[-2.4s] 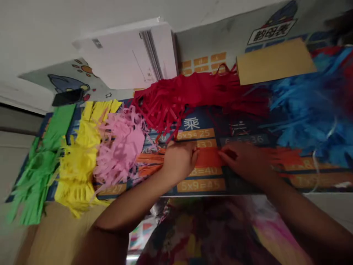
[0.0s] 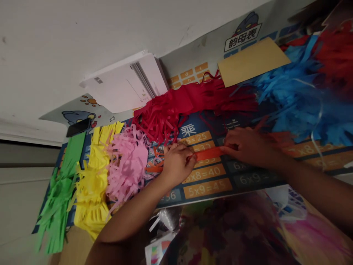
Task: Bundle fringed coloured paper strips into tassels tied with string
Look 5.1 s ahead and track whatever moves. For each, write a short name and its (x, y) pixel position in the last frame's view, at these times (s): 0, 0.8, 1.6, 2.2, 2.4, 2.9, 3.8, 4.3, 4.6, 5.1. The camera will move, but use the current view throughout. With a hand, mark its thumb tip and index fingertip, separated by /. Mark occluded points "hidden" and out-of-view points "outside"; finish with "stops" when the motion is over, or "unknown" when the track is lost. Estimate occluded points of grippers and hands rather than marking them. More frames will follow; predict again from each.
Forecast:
left hand: (193, 155)/(192, 159) (200, 163)/(200, 157) (192, 158)/(192, 158) (192, 154)/(192, 156) (193, 153)/(190, 156) (199, 159)/(200, 157) (199, 158)/(198, 157) (196, 155)/(196, 158) (196, 156)/(197, 161) (197, 156)/(198, 158)
right hand: (220, 146)/(228, 150) (223, 155)/(221, 156) (222, 150)/(220, 152) (222, 148)/(223, 149) (222, 147)/(225, 149) (220, 150)/(219, 152) (225, 149)/(224, 151) stops

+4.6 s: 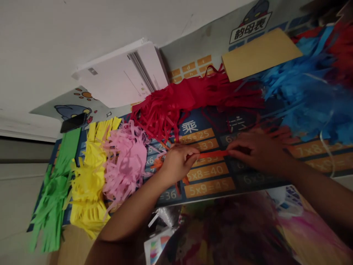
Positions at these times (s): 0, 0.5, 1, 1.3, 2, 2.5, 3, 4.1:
orange fringed paper strip: (212, 154) (213, 154) (212, 154) (216, 154) (216, 156) (219, 223) outside (215, 226)
left hand: (198, 154)/(199, 159) (199, 154)/(200, 156) (201, 158)/(198, 162) (209, 156)/(203, 158) (210, 160)/(209, 158) (228, 256)/(214, 215) (233, 243)/(246, 232) (224, 198)/(219, 201)
right hand: (228, 148)/(228, 151) (228, 150)/(227, 151) (235, 150)/(228, 156) (236, 158)/(229, 157) (222, 158)/(219, 152) (224, 233)/(224, 216) (242, 253)/(239, 223) (255, 89)/(257, 88)

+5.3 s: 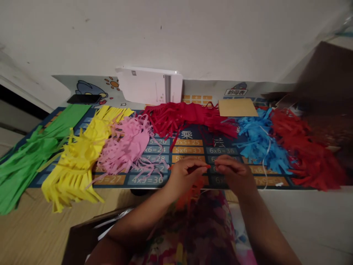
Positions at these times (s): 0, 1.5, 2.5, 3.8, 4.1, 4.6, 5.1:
orange fringed paper strip: (193, 188) (195, 178) (197, 179) (203, 179) (203, 179) (201, 187) (205, 181)
left hand: (206, 167)/(208, 168) (207, 178)/(207, 178) (207, 180)/(208, 178) (210, 179)/(211, 181) (210, 179)/(211, 180) (214, 171)/(209, 174) (213, 175)/(213, 172)
right hand: (218, 166)/(214, 163) (208, 179)/(208, 177) (210, 181)/(211, 178) (213, 180)/(211, 179) (213, 181)/(212, 179) (214, 175)/(211, 175) (216, 173)/(215, 175)

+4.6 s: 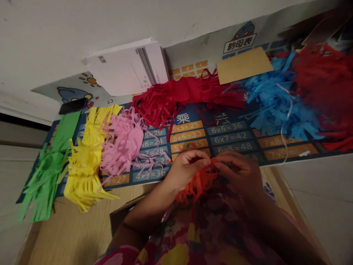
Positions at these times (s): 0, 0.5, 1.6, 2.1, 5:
orange fringed paper strip: (201, 179) (206, 171) (201, 172) (200, 183) hidden
white string: (286, 122) (286, 122) (286, 113) (256, 148) (292, 152)
left hand: (213, 160)/(209, 162) (215, 162)/(214, 159) (210, 157)/(209, 154) (202, 157)/(198, 155) (222, 209)/(228, 204)
right hand: (215, 162)/(211, 163) (218, 159)/(217, 162) (309, 65)/(303, 75) (216, 162)/(210, 165) (302, 72)/(305, 73)

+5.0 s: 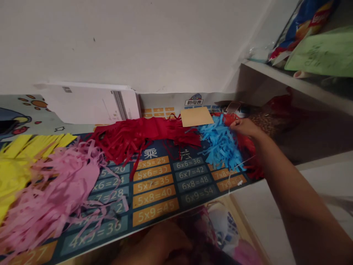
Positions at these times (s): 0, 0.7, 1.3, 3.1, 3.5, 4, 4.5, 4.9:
blue fringed paper strip: hidden (239, 116) (223, 122) (171, 185) (164, 184) (166, 182) (166, 181) (172, 179)
left hand: outside/(194, 257) (193, 208)/(195, 204) (213, 131)/(211, 101) (161, 201)/(167, 190) (154, 202)/(158, 198) (156, 179)/(153, 181) (156, 178)/(153, 179) (159, 178)/(159, 177)
right hand: (229, 128)/(231, 129) (254, 101)/(255, 98) (228, 102)/(227, 102) (211, 196)/(206, 184) (181, 187)/(173, 187) (173, 175)/(179, 177) (174, 175)/(180, 179) (184, 167)/(187, 164)

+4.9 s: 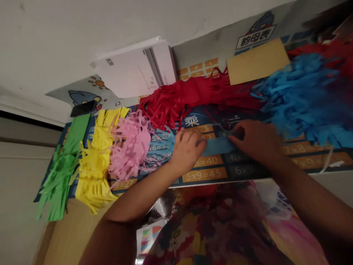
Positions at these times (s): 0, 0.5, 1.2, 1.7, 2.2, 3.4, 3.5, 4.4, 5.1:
blue fringed paper strip: (216, 146) (213, 145) (206, 143) stops
left hand: (202, 144)/(201, 143) (201, 153)/(202, 150) (195, 142)/(193, 148) (196, 142)/(194, 144) (203, 149)/(201, 146) (192, 140)/(191, 143) (192, 141)/(191, 144) (203, 146)/(203, 143) (198, 142)/(197, 144)
right hand: (233, 135)/(236, 130) (224, 152)/(215, 144) (218, 139)/(221, 142) (216, 138)/(221, 141) (215, 143)/(216, 144) (220, 137)/(223, 139) (220, 137)/(223, 139) (216, 136)/(215, 140) (219, 136)/(219, 138)

